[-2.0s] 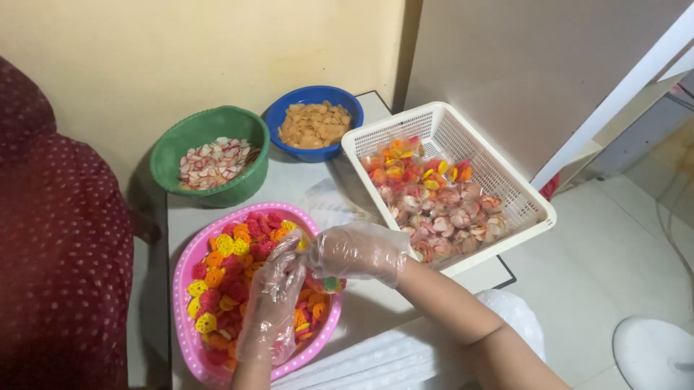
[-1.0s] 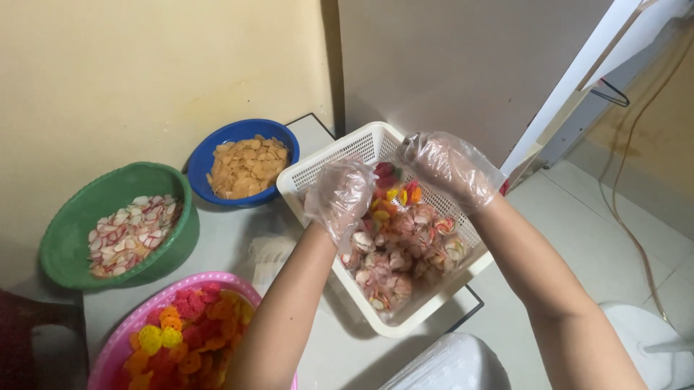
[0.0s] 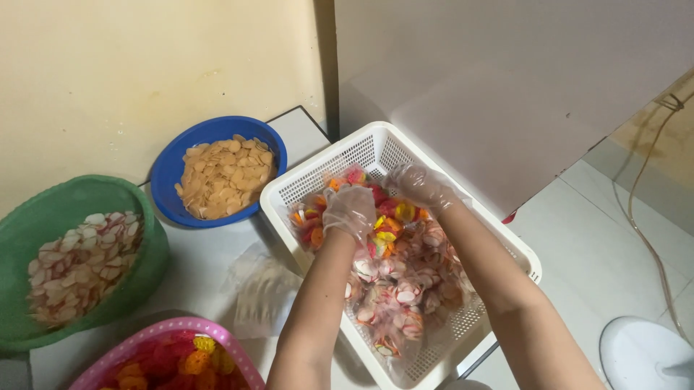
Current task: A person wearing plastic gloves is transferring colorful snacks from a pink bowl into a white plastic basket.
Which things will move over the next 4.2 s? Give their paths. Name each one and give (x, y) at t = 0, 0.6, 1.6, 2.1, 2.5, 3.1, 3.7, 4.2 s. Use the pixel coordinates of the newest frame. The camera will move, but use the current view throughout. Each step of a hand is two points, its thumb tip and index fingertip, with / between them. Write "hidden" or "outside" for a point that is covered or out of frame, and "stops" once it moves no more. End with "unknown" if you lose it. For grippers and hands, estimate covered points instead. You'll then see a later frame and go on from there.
clear bag of red, yellow and green snacks: (378, 192) hidden (381, 209) stops
small clear plastic bag: hidden hidden hidden hidden (270, 296) (271, 278) (154, 389) outside
left hand: (371, 203)/(365, 203) (322, 245)/(320, 230) outside outside outside outside outside outside
right hand: (396, 186)/(398, 186) (362, 223)/(360, 218) (287, 328)/(282, 317) (286, 312)/(276, 319) (293, 320)/(280, 323) (295, 281)/(295, 286) (240, 342)/(215, 342) outside/(205, 379)

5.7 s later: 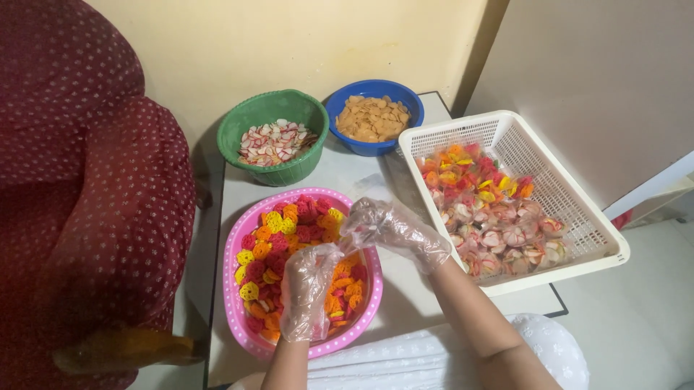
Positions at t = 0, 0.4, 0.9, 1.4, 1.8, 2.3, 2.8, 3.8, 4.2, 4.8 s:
small clear plastic bag: (343, 248) (338, 250) (335, 241) (330, 233) (327, 222) (321, 237) (308, 224) (269, 251) (270, 252) (295, 252)
left hand: (343, 257)/(335, 253) (345, 256)/(338, 255) (341, 251)/(334, 245) (331, 246)/(329, 247) (325, 251)/(323, 237) (325, 248)/(325, 240) (301, 242)/(302, 235) (247, 248)/(253, 243) (249, 250)/(255, 244) (281, 252)/(287, 248)
right hand: (363, 235)/(355, 232) (350, 252)/(337, 242) (343, 250)/(353, 251) (332, 243)/(339, 251) (344, 234)/(343, 240) (325, 245)/(324, 249) (316, 254)/(315, 252) (298, 224)/(288, 207) (294, 238)/(294, 214) (320, 254)/(319, 248)

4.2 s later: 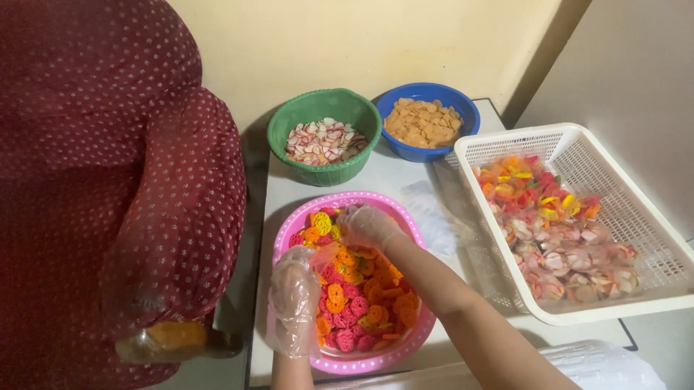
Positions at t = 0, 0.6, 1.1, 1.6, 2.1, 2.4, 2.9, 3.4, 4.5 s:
small clear plastic bag: (322, 258) (345, 259) (354, 266) (354, 266) (346, 265) (345, 268) (357, 270) (364, 272) (357, 271)
orange lattice snack: hidden hidden (369, 258) (359, 269) (348, 267) (347, 270) (358, 274) hidden (358, 277)
left hand: (302, 254)/(308, 248) (331, 258)/(337, 254) (343, 258)/(348, 255) (338, 257)/(349, 246) (328, 258)/(341, 253) (330, 257)/(342, 256) (338, 263)/(348, 253) (350, 273)/(365, 254) (343, 269)/(355, 251)
right hand: (342, 244)/(341, 220) (371, 263)/(369, 257) (372, 273)/(368, 265) (375, 247)/(374, 247) (360, 285)/(375, 281) (380, 279)/(381, 280) (375, 258)/(367, 251) (369, 272)/(366, 266) (380, 243)/(380, 235)

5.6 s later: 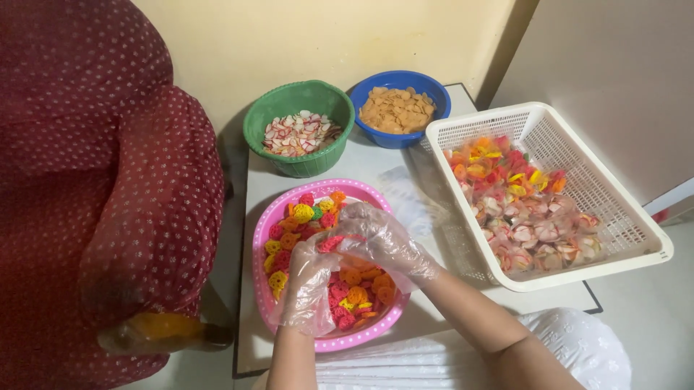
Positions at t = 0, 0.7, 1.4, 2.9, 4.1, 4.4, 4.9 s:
small clear plastic bag: (339, 259) (346, 259) (348, 245) (300, 254) (306, 269) stops
orange lattice snack: hidden hidden (349, 261) (299, 266) (308, 282) stops
red lattice snack: (330, 243) hidden hidden (290, 267) (296, 277) stops
left hand: (353, 268)/(355, 238) (341, 254)/(339, 227) (331, 236)/(344, 233) (276, 262)/(290, 258) (284, 259)/(300, 251) (286, 259)/(300, 257) (278, 265)/(305, 262)
right hand: (336, 250)/(333, 234) (345, 260)/(337, 251) (353, 239)/(356, 243) (342, 241)/(352, 236) (326, 265)/(322, 246) (335, 255)/(330, 239) (334, 245)/(329, 243)

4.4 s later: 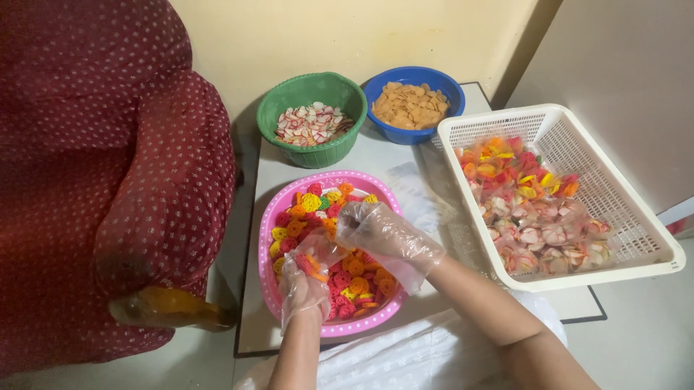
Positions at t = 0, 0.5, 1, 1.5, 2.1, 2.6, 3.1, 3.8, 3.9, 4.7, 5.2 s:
small clear plastic bag: (318, 256) (318, 255) (318, 253) (318, 253) (319, 250) (322, 246) (331, 248) (343, 254) (344, 254) (335, 258) (337, 251)
left hand: (294, 248)/(307, 247) (286, 253)/(312, 252) (283, 255)/(303, 248) (292, 239)/(311, 244) (283, 256)/(294, 250) (287, 253)/(297, 246) (328, 242)/(310, 231) (340, 259)/(345, 245) (339, 250)/(340, 244) (341, 262)/(345, 241) (326, 248)/(320, 231)
right hand: (343, 245)/(338, 230) (342, 235)/(337, 233) (344, 240)/(338, 230) (342, 252)/(339, 241) (336, 247)/(341, 237) (344, 239)/(343, 224) (336, 241)/(339, 238) (344, 247)/(354, 243) (353, 244)/(357, 245) (341, 254)/(345, 254) (333, 251)/(350, 247)

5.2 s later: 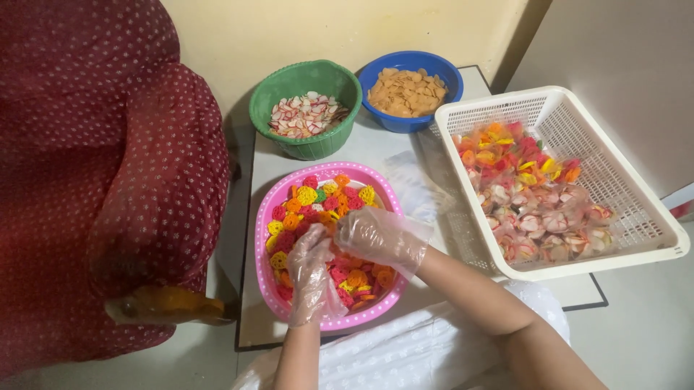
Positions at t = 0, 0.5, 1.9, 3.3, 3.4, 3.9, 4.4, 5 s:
small clear plastic bag: (335, 246) (333, 251) (293, 241) (311, 247) (312, 247) (293, 242) (292, 242) (309, 241)
red lattice snack: hidden hidden (282, 256) (302, 257) (302, 257) (284, 255) (283, 257) (297, 255)
yellow lattice snack: hidden hidden hidden (308, 231) (317, 246) (292, 243) (291, 243) (308, 244)
left hand: (324, 244)/(318, 226) (303, 246)/(319, 242) (259, 245)/(272, 237) (286, 240)/(300, 231) (286, 239)/(298, 235) (273, 236)/(283, 230) (267, 241)/(281, 231) (279, 247)/(282, 238)
right hand: (332, 247)/(349, 242) (341, 253)/(335, 250) (351, 212)/(351, 213) (317, 214)/(316, 209) (318, 210)/(318, 207) (339, 211)/(340, 211) (333, 241)/(336, 242) (337, 217)/(331, 193)

